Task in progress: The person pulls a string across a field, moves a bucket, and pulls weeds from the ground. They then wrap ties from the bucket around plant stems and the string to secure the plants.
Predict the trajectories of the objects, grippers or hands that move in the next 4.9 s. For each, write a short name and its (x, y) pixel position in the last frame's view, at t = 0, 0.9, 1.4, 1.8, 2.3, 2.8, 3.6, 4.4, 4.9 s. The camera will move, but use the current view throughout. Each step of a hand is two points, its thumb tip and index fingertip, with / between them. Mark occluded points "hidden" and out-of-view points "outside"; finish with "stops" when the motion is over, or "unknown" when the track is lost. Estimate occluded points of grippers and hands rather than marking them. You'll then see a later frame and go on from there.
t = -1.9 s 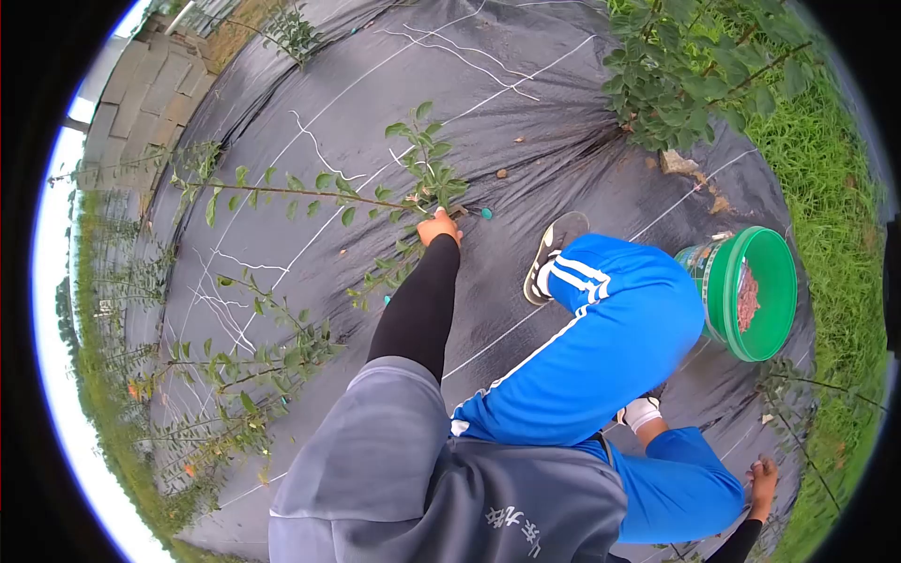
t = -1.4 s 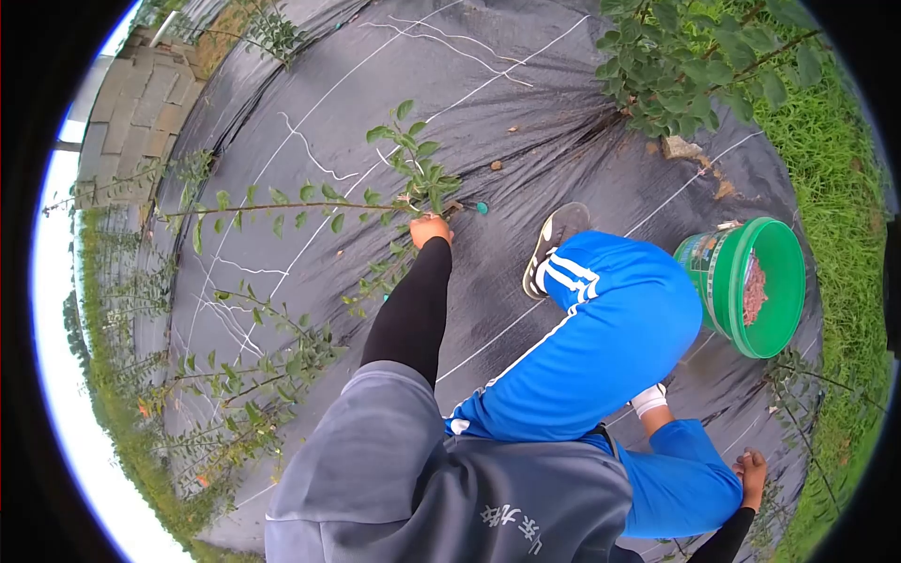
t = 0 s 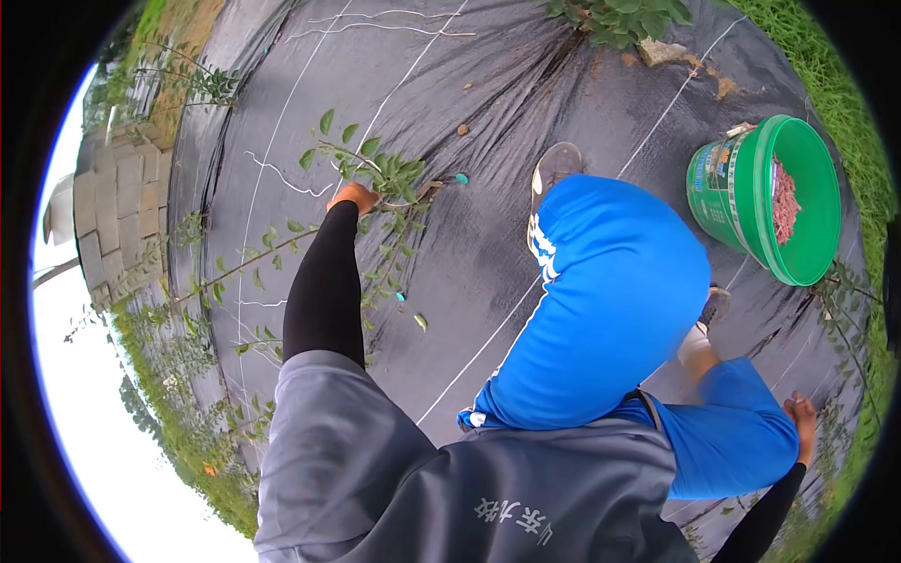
left hand: (374, 196)/(364, 199) (404, 225)/(413, 213) (376, 210)/(376, 197) (387, 195)/(395, 193) (390, 182)/(393, 181) (401, 184)/(406, 185) (410, 76)/(423, 83) (383, 161)/(398, 162) (394, 165)/(401, 171)
right hand: (798, 399)/(793, 394) (803, 393)/(797, 388) (802, 396)/(796, 392) (803, 394)/(795, 392) (804, 391)/(795, 391) (804, 391)/(797, 388) (802, 386)/(796, 385) (808, 371)/(799, 370) (805, 373)/(798, 373)

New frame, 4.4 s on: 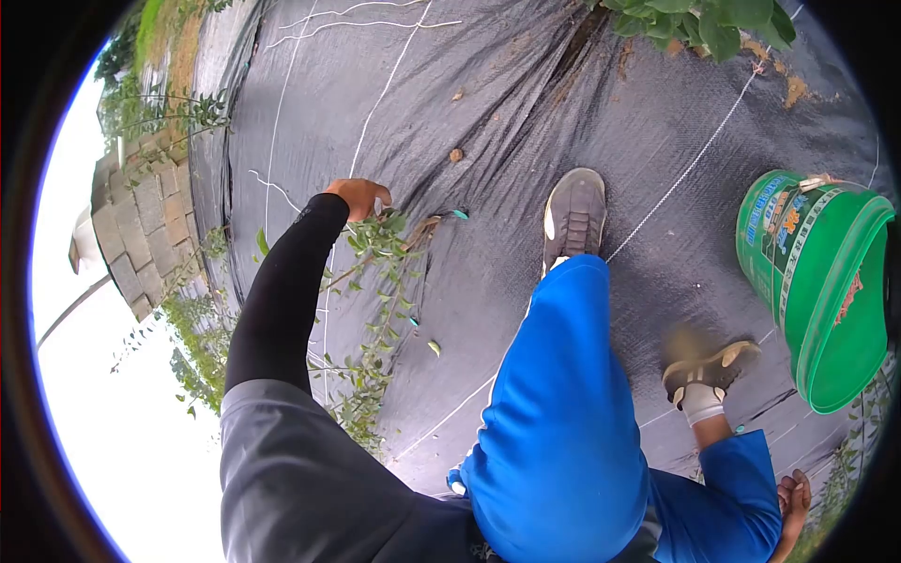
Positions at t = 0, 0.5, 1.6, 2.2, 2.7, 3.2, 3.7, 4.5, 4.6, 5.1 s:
left hand: (364, 211)/(383, 206) (379, 211)/(390, 212) (380, 204)/(368, 213) (382, 193)/(369, 191) (392, 217)/(362, 212) (378, 206)/(363, 213) (383, 195)/(362, 202) unknown

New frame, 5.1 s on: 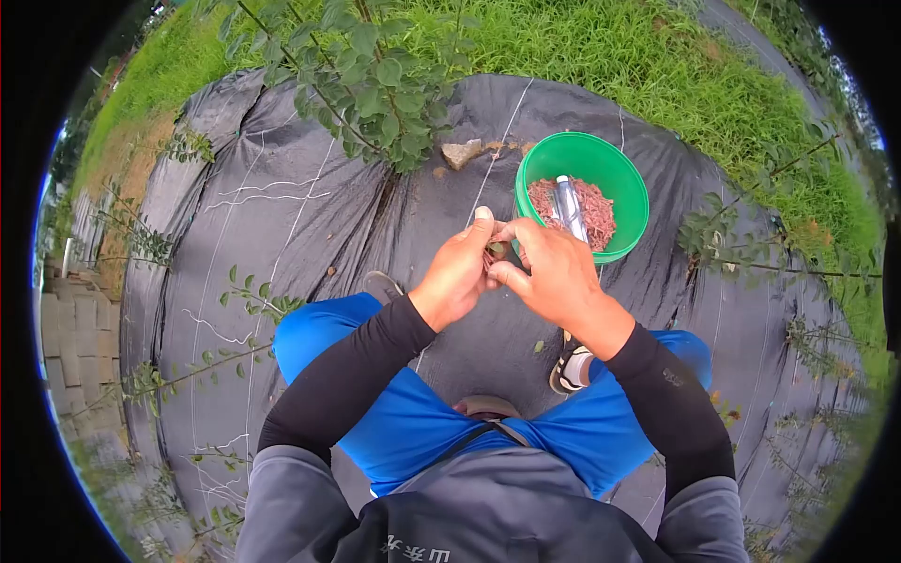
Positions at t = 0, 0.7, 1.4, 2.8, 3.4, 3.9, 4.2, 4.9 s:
small bunch of pink twist ties: (496, 252) (491, 266) (479, 267) hidden hidden hidden hidden hidden
left hand: (480, 210)/(512, 236) (484, 223)/(511, 248) (480, 233)/(501, 251) (304, 425)/(295, 417) (254, 314)/(251, 313) (255, 310)/(252, 300) (264, 330)/(262, 327) (254, 325)/(261, 328)
right hand: (505, 263)/(515, 238) (509, 262)/(513, 262) (556, 316)/(563, 312) outside (674, 414)/(636, 413) (635, 391)/(606, 395) (613, 394)/(589, 393) (627, 395)/(602, 394)

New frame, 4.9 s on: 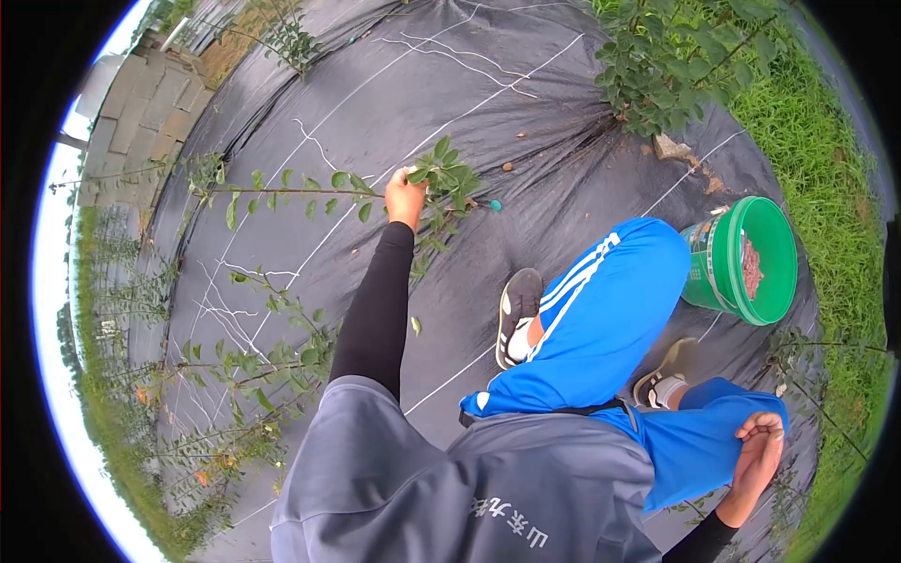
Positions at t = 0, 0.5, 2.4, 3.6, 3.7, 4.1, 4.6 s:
white bendable wire: (445, 160) (451, 157) (462, 152) (427, 153) (418, 154) (411, 148) (502, 275)
left hand: (416, 169)/(420, 177) (439, 125)/(430, 127) (466, 116)/(467, 111) (398, 100)/(400, 99) (376, 108)/(378, 107) (364, 121)/(366, 121) (490, 322)/(491, 318)
right hand: (784, 428)/(761, 421) (781, 423)/(756, 415) (747, 379)/(731, 383) (728, 367)/(717, 366) (728, 368)/(716, 367) (727, 369)/(716, 364) (727, 384)/(715, 373)

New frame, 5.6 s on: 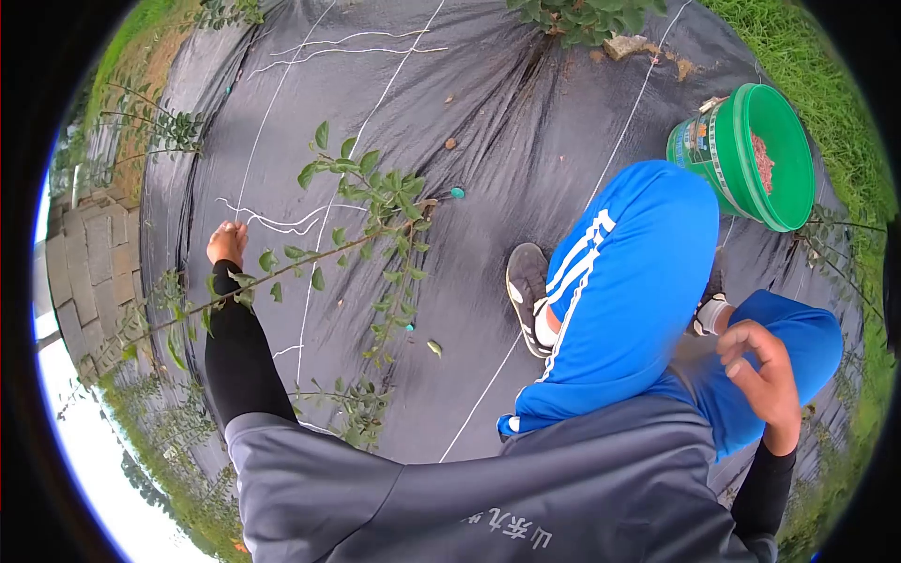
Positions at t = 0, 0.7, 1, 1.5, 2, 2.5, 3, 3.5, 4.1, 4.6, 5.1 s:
white bendable wire: (293, 224) (449, 128) (552, 296) (560, 354) (614, 368) (635, 368) (644, 345) (636, 365) (577, 261) hidden hidden
left hand: (226, 225)/(231, 219) (418, 95)/(416, 96) (558, 361)/(559, 358) (587, 398)/(588, 396) (590, 452)/(587, 416) (401, 193)/(418, 193) (408, 160)/(416, 169) (352, 185)/(358, 178) (175, 269)/(191, 189) (490, 286)/(472, 246) (852, 282)/(843, 206)
right hand: (725, 369)/(728, 346) (734, 346)/(732, 324) (774, 352)/(765, 341) (559, 361)/(567, 374) (648, 400)/(641, 404) (730, 432)/(716, 438) (739, 428)/(732, 425) (735, 435)/(733, 432) (754, 436)/(759, 429) (679, 471)/(713, 451) (696, 416)/(692, 411)

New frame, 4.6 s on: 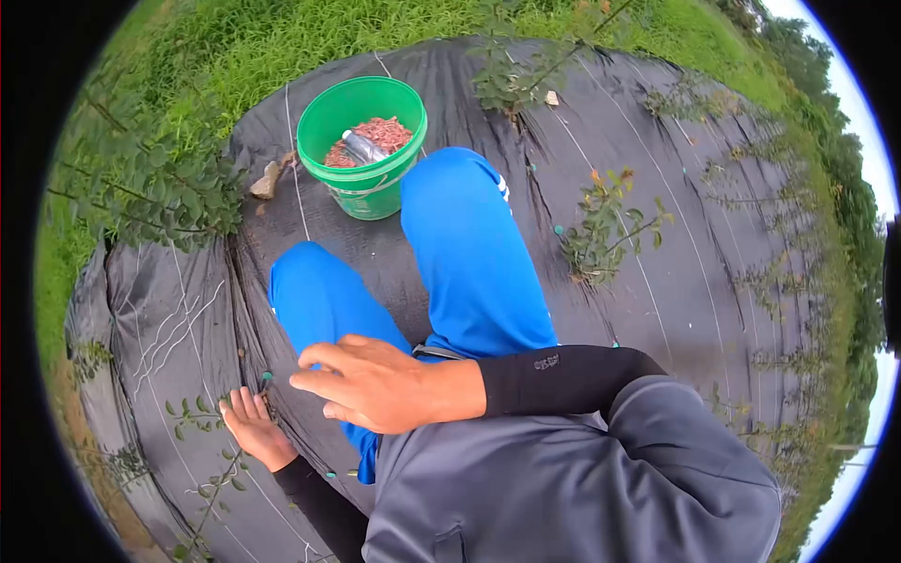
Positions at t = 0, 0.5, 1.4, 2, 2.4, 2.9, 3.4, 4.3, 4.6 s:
left hand: (224, 410)/(225, 400) (235, 204)/(215, 193) (341, 141)/(335, 137) (344, 140)/(337, 144) (342, 143)/(332, 137) (342, 143)/(333, 140) (343, 142)/(336, 141) (339, 148)/(331, 141) (340, 150)/(332, 134)
right hand: (341, 413)/(308, 383) (561, 313)/(556, 313) (603, 107)/(598, 111) (610, 214)/(605, 220) (608, 235)/(609, 238) (600, 222)/(609, 228) (610, 233)/(613, 233) (618, 252)/(624, 251) (618, 258)/(622, 261)

